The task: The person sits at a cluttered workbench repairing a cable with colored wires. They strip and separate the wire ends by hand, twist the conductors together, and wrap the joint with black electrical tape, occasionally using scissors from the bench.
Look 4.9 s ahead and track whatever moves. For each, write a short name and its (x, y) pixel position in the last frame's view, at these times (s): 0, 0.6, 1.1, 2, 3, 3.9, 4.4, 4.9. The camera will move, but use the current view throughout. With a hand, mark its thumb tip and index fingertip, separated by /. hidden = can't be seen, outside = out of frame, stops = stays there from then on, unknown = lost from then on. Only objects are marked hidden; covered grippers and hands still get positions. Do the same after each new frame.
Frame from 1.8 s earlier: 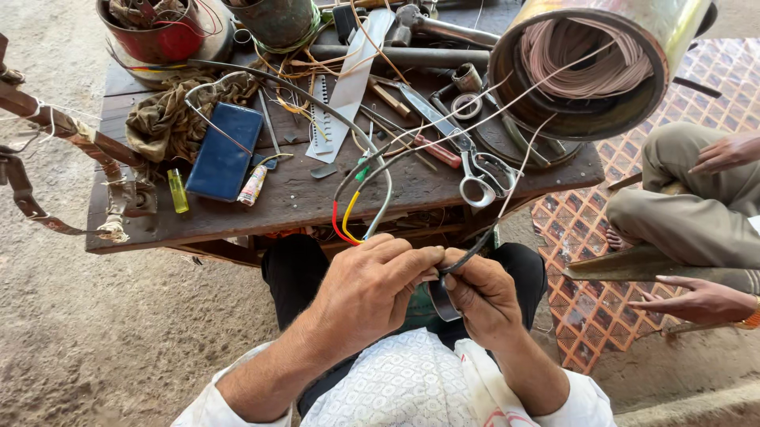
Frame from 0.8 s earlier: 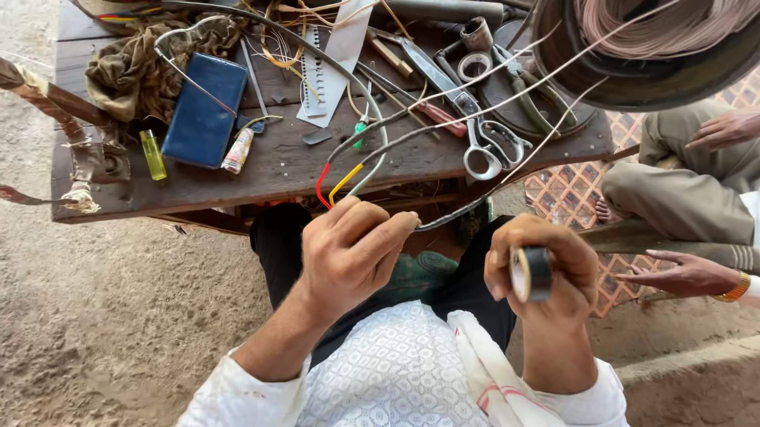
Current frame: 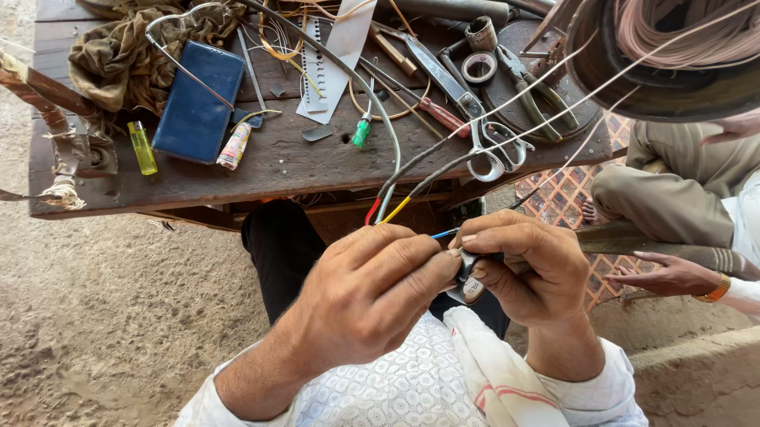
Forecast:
black electrical tape roll: (467, 280) (468, 274) (503, 254) (515, 266) (456, 248) (449, 286) (413, 220) (428, 224)
cable with red, yellow and blue wires: (388, 208) (394, 194) (411, 185) (395, 206) (405, 188) (388, 205) (386, 197) (390, 189)
left hand: (442, 289)/(456, 254) (428, 249)/(429, 231) (443, 240)/(418, 180) (430, 262)/(429, 212) (428, 228)/(411, 216) (422, 271)/(446, 232) (407, 257)/(413, 238) (412, 246)/(403, 239)
right hand: (469, 259)/(474, 241) (478, 256)/(459, 235) (524, 240)/(491, 217) (518, 250)/(500, 233) (457, 231)/(449, 203) (472, 280)/(472, 193) (399, 243)/(452, 224) (444, 246)/(414, 217)

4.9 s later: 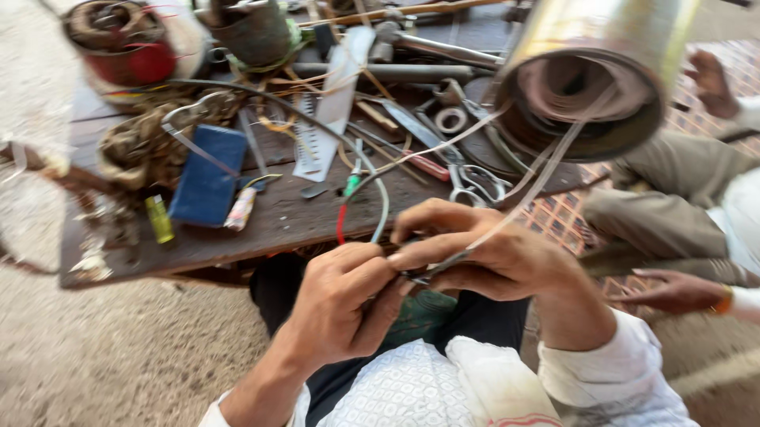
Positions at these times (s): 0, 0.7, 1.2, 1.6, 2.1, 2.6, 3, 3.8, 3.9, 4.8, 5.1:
black electrical tape roll: (416, 263) (442, 301) (425, 315) (427, 243) (444, 285) (435, 304) (431, 241) (449, 288) (429, 282) (452, 278) (457, 296)
cable with red, yellow and blue wires: (379, 235) (369, 228) (372, 230) (374, 243) (367, 239) (363, 239) (374, 243) (358, 229) (362, 233) (370, 230) (365, 225)
left hand: (405, 285)/(396, 279) (397, 275)/(407, 242) (398, 293)/(409, 263) (423, 290)/(416, 276) (420, 284)/(403, 273) (397, 288)/(411, 248) (414, 290)/(411, 268) (404, 264)/(412, 231) (400, 276)/(410, 239) (428, 278)/(424, 260) (415, 276)/(423, 242)
right hand: (433, 282)/(402, 258) (443, 283)/(423, 266) (451, 315)/(434, 284) (402, 239)/(408, 219) (442, 263)/(426, 250) (463, 301)/(440, 277) (401, 244)/(400, 217) (459, 269)/(433, 254) (467, 286)/(437, 261) (453, 254)/(438, 242) (458, 274)/(441, 260)

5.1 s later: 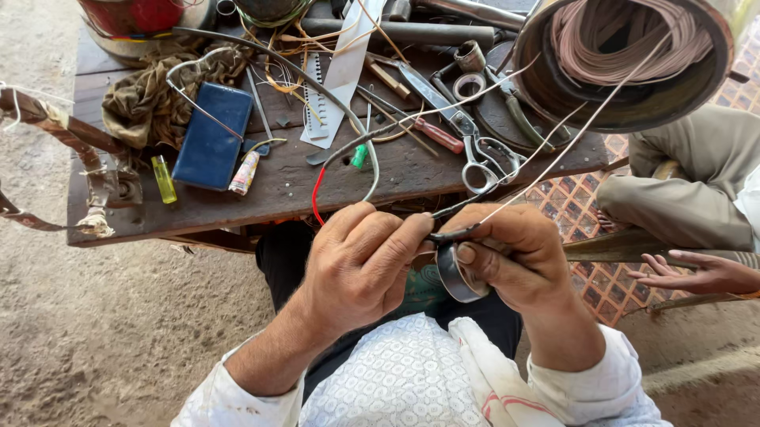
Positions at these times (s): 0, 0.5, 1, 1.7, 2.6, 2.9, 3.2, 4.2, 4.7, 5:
black electrical tape roll: (461, 272) (439, 199) (446, 245) (455, 260) (447, 240) (456, 259) (439, 263) (448, 232) (434, 199) (449, 173)
cable with red, yellow and blue wires: (369, 195) (362, 208) (368, 187) (378, 193) (375, 185) (368, 189) (378, 187) (373, 176) stops
left hand: (417, 249)/(427, 214) (428, 254)/(430, 225) (422, 238)/(414, 222) (411, 250)/(433, 211) (428, 232)/(413, 222) (425, 226)/(419, 200) (398, 240)/(427, 196) (418, 204)/(406, 194) (410, 233)/(423, 203) (433, 209)/(419, 208)
right hand: (463, 250)/(446, 234) (438, 230)/(458, 179) (450, 221)/(437, 204) (473, 241)/(456, 234) (449, 215)/(434, 200) (457, 235)/(450, 223) (477, 250)/(455, 225) (454, 211)/(442, 196) (449, 232)/(443, 190) (421, 167)/(406, 157)

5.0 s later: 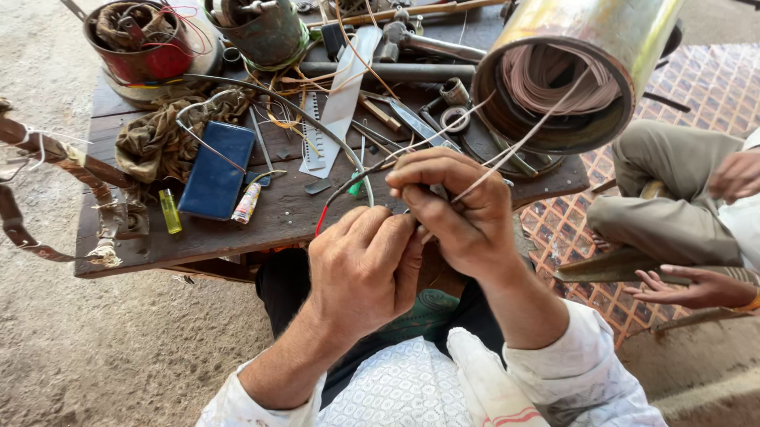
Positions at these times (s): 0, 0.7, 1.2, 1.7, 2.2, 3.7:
black electrical tape roll: (435, 197) (448, 254) (431, 193) (445, 241) (420, 191) (464, 225)
cable with red, yellow and blue wires: (369, 199) (369, 196) (376, 201) (365, 183) (371, 199) (356, 181)
left hand: (423, 231)/(409, 230) (395, 239)/(416, 194) (425, 231)/(416, 225) (412, 221)/(404, 208) (415, 238)/(419, 209) (427, 222)/(422, 204)
right hand: (409, 192)/(395, 184) (455, 235)/(436, 224) (430, 206)/(427, 177) (449, 224)/(437, 207) (435, 219)/(439, 160) (436, 259)/(461, 226)

